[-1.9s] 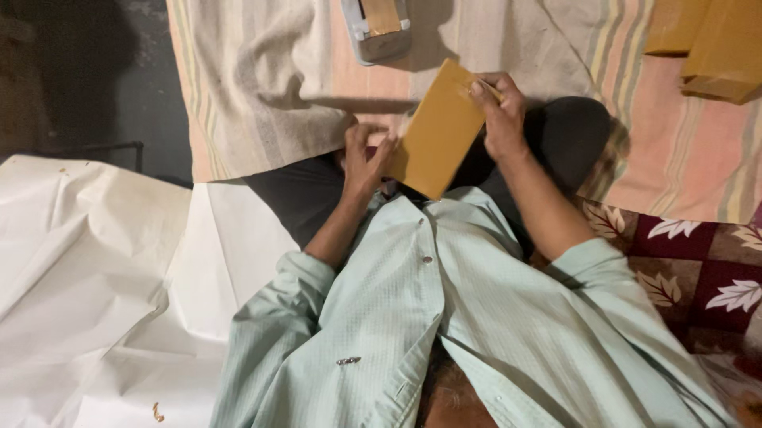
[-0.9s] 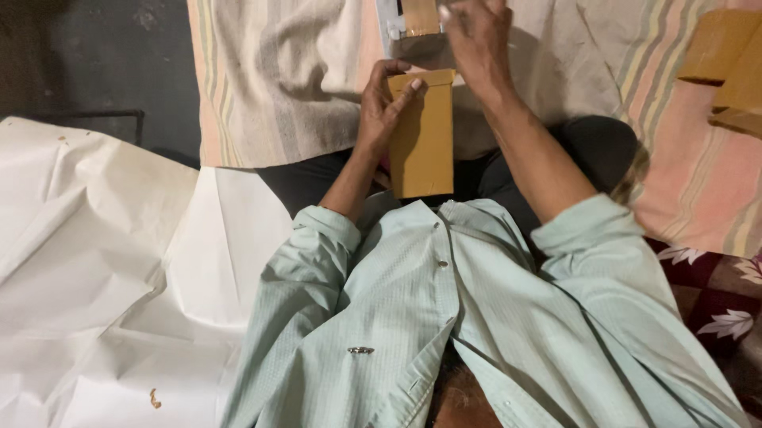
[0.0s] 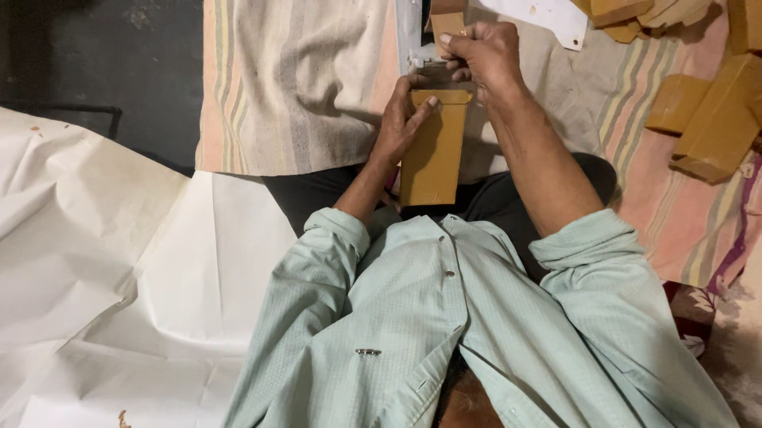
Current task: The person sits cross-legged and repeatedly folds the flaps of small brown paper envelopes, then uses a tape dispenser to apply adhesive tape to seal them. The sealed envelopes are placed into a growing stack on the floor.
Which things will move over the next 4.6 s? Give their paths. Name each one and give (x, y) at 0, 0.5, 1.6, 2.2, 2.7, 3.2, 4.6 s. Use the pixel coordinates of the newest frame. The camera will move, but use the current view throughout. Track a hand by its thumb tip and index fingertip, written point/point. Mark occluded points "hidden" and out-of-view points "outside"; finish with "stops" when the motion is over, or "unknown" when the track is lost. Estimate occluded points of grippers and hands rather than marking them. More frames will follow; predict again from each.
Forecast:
brown paper envelope box: (435, 147) (433, 145) (431, 157) (440, 166) (444, 168) (448, 166) (469, 169)
strip of brown tape: (448, 31) (448, 60) (449, 86) (458, 141) (455, 145) (466, 139) (480, 151)
left hand: (436, 95)/(425, 78) (433, 99)/(423, 80) (419, 110)/(406, 95) (437, 142)/(416, 103) (440, 148)/(425, 108) (443, 149)/(426, 108) (468, 171)/(447, 121)
right hand: (447, 37)/(452, 45) (445, 81)/(449, 89) (445, 94)/(452, 86) (456, 141)/(473, 113) (453, 134)/(459, 128) (459, 131)/(462, 133) (484, 145)/(503, 132)

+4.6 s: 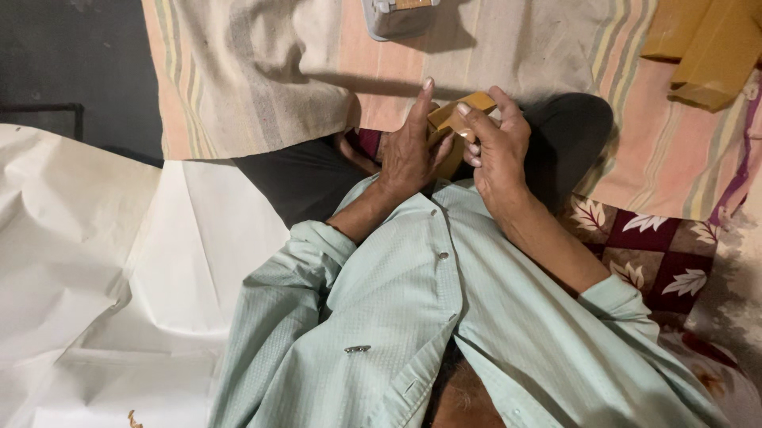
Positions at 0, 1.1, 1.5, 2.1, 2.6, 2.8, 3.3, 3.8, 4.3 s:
brown paper envelope box: (452, 137) (440, 136) (436, 137) (432, 138) (422, 135) (422, 132) (426, 106) (424, 120) (427, 112)
strip of brown tape: (460, 119) (446, 119) (443, 119) (439, 119) hidden hidden hidden hidden hidden
left hand: (452, 139)/(421, 85) (427, 137)/(454, 93) (445, 125)/(453, 94) (432, 136)/(443, 97) (436, 121)/(428, 87) (437, 123)/(420, 87) (383, 85)/(353, 70) (382, 93)/(357, 72) (382, 71)/(366, 72)
right hand: (466, 109)/(489, 89) (445, 126)/(461, 100) (441, 134)/(453, 115) (436, 122)/(467, 84) (437, 141)/(446, 100) (438, 143)/(440, 116) (481, 90)/(487, 58) (481, 87)/(478, 77) (482, 75)/(475, 72)

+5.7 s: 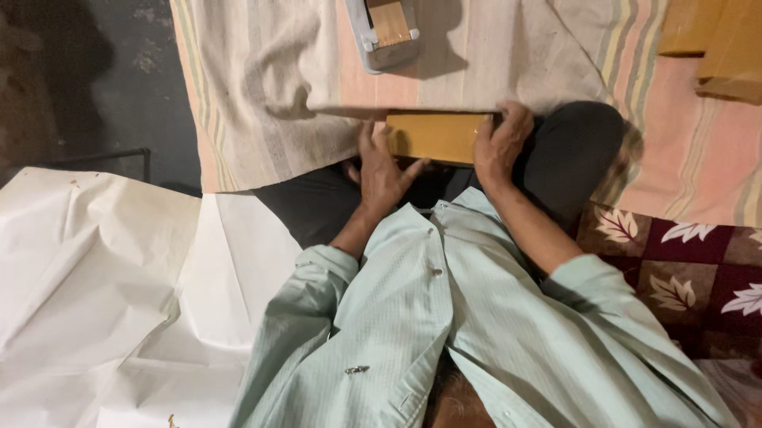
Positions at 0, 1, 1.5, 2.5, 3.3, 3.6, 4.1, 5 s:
brown paper envelope box: (437, 137) (426, 99) (426, 102) (428, 100) (430, 91) (441, 77) (442, 97) (427, 94)
left hand: (420, 165)/(389, 136) (427, 139)/(369, 86) (408, 141)/(384, 72) (416, 136)/(384, 67) (419, 129)/(405, 83) (402, 105)/(397, 78) (420, 134)/(395, 65) (422, 135)/(385, 70)
right hand: (485, 119)/(495, 103) (470, 61)/(474, 37) (432, 140)/(423, 71) (435, 126)/(446, 56) (462, 116)/(444, 66) (453, 97)/(453, 45) (449, 50)/(458, 42) (433, 126)/(452, 46)

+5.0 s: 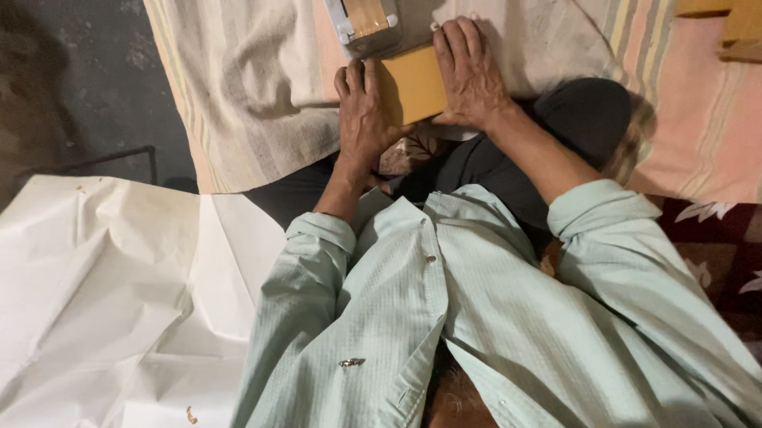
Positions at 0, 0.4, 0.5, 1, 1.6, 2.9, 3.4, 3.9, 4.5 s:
brown paper envelope box: (417, 84) (417, 82) (414, 85) (413, 84) (413, 82) (426, 80) (404, 76) (413, 77) (409, 85)
left hand: (414, 127)/(370, 62) (415, 125)/(368, 57) (415, 125)/(369, 58) (389, 109)/(367, 64) (380, 112)/(368, 74) (380, 82)/(353, 69) (352, 76)/(333, 60) (352, 70)/(339, 57) (345, 83)/(337, 74)
right hand: (425, 117)/(439, 31) (427, 120)/(437, 30) (422, 127)/(426, 41) (436, 107)/(442, 24) (438, 108)/(441, 21) (465, 49)/(484, 27) (396, 92)/(424, 39) (427, 108)/(447, 43) (450, 79)/(474, 26)

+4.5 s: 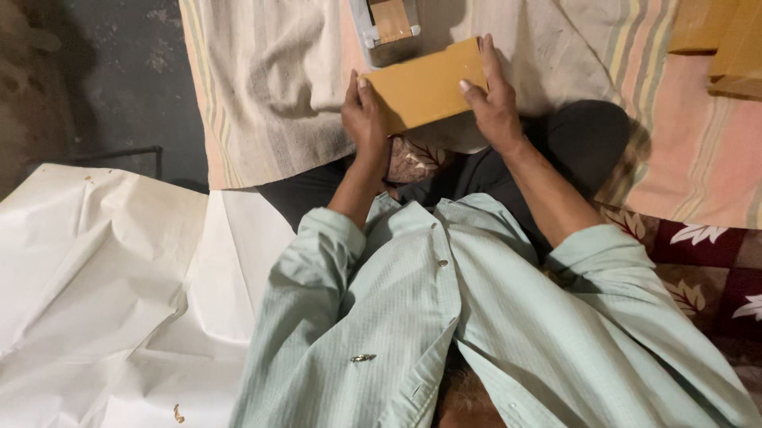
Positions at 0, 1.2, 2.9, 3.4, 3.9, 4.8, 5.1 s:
brown paper envelope box: (424, 87) (451, 85) (744, 24) stops
brown paper envelope box: hidden hidden hidden hidden outside (468, 99) (431, 78)
left hand: (362, 82)/(354, 74) (400, 105)/(386, 84) (409, 142)/(411, 143) (418, 127)/(417, 159) (412, 133)/(412, 164) (445, 124)/(420, 92) (452, 128)/(428, 86)
right hand: (463, 83)/(488, 36) (498, 88)/(507, 55) (533, 18)/(530, 5) unknown

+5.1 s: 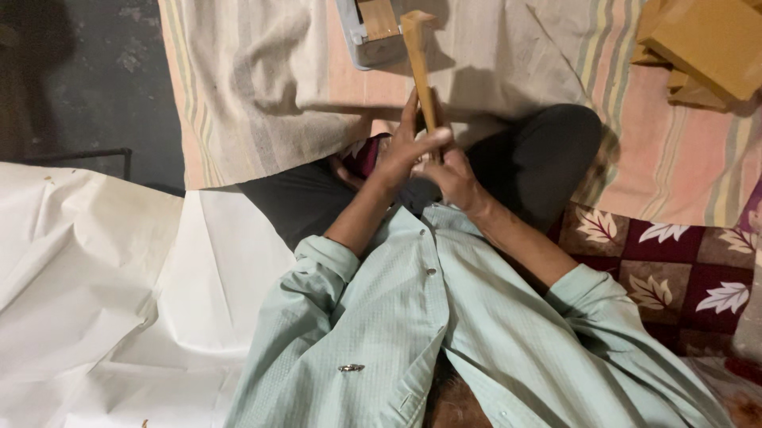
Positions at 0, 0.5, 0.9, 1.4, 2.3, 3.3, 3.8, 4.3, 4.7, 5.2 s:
brown paper envelope box: (423, 86) (436, 117) (440, 124) (426, 136) (445, 148) (448, 155) (439, 163) (424, 155) (397, 143) (399, 135)
left hand: (444, 135)/(418, 93) (404, 103)/(413, 96) (405, 104)/(394, 76) (406, 92)/(368, 55) (425, 90)/(422, 83) (425, 96)/(422, 74) (427, 89)/(424, 98) (413, 111)/(396, 100) (380, 88)/(370, 80) (379, 81)/(371, 72)
right hand: (427, 166)/(432, 107) (457, 107)/(470, 71) (441, 122)/(473, 78) (437, 111)/(454, 62) (468, 47)/(449, 55) (481, 86)/(460, 81) (460, 98)/(449, 96) (431, 105)/(426, 89) (418, 18)/(423, 26) (384, 13)/(407, 19)

